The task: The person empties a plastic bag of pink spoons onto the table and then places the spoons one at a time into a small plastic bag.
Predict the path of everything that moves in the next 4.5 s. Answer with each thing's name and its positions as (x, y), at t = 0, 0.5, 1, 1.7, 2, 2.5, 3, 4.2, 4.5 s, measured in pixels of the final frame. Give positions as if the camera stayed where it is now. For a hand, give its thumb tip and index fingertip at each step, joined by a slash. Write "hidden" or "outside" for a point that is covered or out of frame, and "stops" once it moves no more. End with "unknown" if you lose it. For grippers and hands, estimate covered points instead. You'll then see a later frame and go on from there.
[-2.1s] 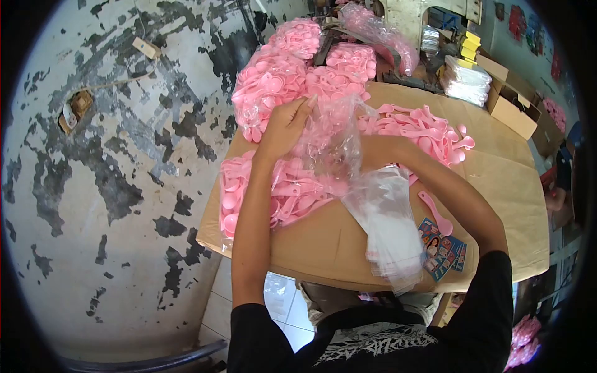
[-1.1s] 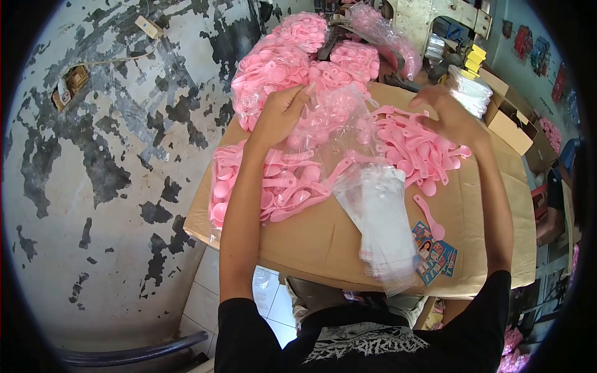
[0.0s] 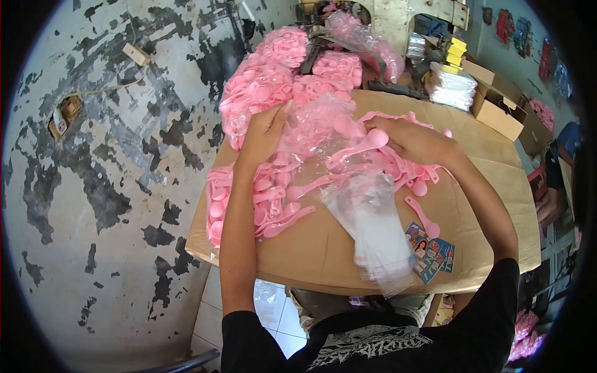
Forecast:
large clear plastic bag: (285, 173) (292, 168) (290, 170) (279, 183) (282, 179) (279, 185) (249, 187) (268, 193) (268, 194)
left hand: (290, 106)/(291, 122) (289, 107)/(293, 119) (290, 106)/(290, 121) (285, 111)/(286, 119) (292, 112)/(293, 120) (211, 199)/(207, 212) (163, 127)/(175, 140) (237, 170)/(233, 161) (242, 169)/(234, 166)
right hand: (383, 140)/(367, 130) (422, 113)/(416, 109) (399, 145)/(388, 134) (422, 129)/(413, 119) (375, 155)/(359, 144) (321, 160)/(307, 150) (326, 178)/(307, 164) (339, 183)/(325, 173) (325, 188)/(303, 178)

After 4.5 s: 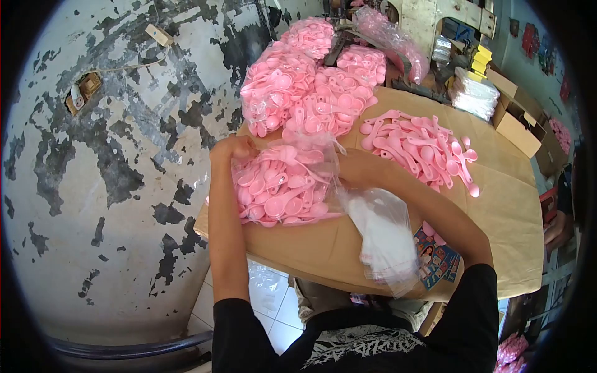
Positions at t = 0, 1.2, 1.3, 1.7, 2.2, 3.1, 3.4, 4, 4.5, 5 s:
right hand: (339, 182)/(318, 170) (426, 110)/(415, 109) (429, 107)/(416, 104) (371, 166)/(360, 153) (337, 173)/(331, 161) (318, 168)/(311, 162) (366, 149)/(360, 141) (300, 167)/(289, 149) (348, 151)/(345, 146) (352, 180)/(343, 169)

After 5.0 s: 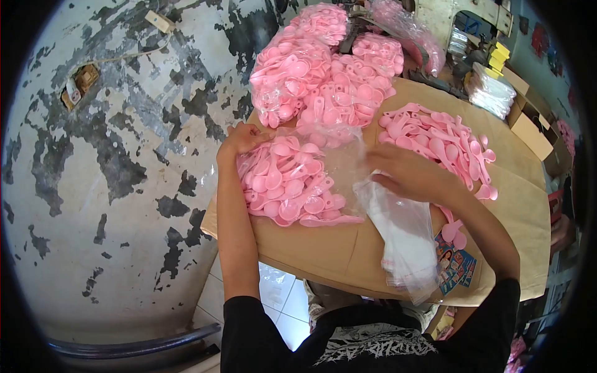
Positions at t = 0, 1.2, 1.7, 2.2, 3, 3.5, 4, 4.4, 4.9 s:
right hand: (376, 180)/(367, 167) (353, 174)/(344, 167) (411, 144)/(402, 129) (353, 185)/(338, 173) (435, 152)/(422, 133) (347, 196)/(329, 184) (392, 173)/(377, 158) (319, 192)/(302, 178) (335, 195)/(316, 176)

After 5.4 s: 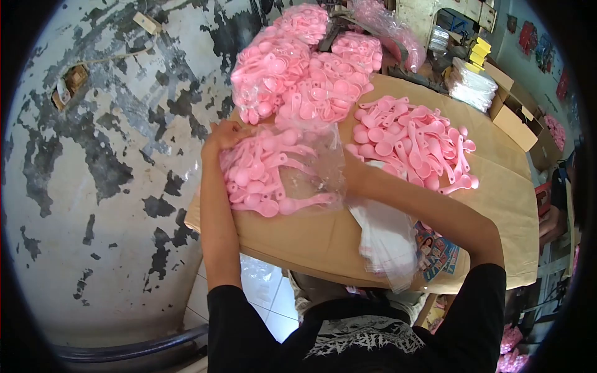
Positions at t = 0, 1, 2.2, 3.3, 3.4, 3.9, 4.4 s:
right hand: (317, 179)/(301, 160) (297, 176)/(290, 165) (297, 169)/(281, 153) (308, 190)/(295, 173) (313, 190)/(303, 176) (364, 178)/(350, 165) (303, 209)/(289, 192)

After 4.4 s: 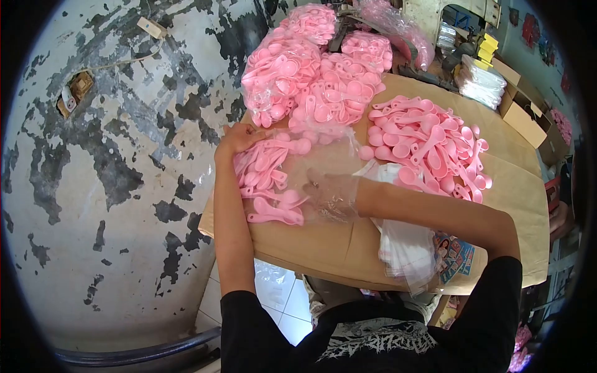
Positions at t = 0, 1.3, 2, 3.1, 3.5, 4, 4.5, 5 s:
right hand: (321, 213)/(305, 196) (404, 168)/(394, 151) (316, 191)/(318, 180) (308, 171)/(299, 157) (426, 146)/(414, 128) (294, 175)/(286, 162) (340, 181)/(333, 162) (352, 180)/(346, 176)

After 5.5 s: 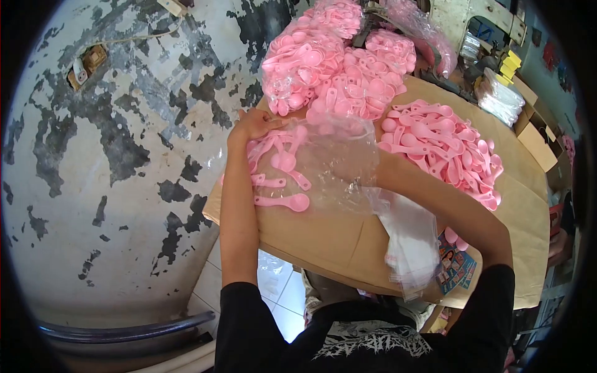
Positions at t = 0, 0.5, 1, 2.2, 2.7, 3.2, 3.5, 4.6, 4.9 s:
large clear plastic bag: (305, 164) (306, 163) (305, 161) (303, 166) (294, 177) (323, 183) (333, 178) (332, 182) (328, 182)
handful of pink spoons: hidden hidden hidden hidden (249, 178) (417, 176) hidden hidden hidden
pink plastic spoon: (285, 201) (285, 201) (285, 201) (285, 201) (289, 210) (292, 219) (298, 219) stops
left hand: (280, 124)/(267, 129) (282, 124)/(272, 128) (285, 124)/(265, 131) (279, 116)/(270, 119) (243, 153)/(230, 151) (235, 146)/(251, 154) (242, 162)/(259, 167) (246, 162)/(255, 160) (244, 163)/(251, 158)
right hand: (330, 168)/(314, 157) (316, 167)/(298, 154) (382, 172)/(369, 157) (431, 160)/(421, 146) (298, 202)/(287, 190) (442, 193)/(434, 174) (401, 193)/(390, 179) (452, 181)/(442, 156) (343, 228)/(326, 218)

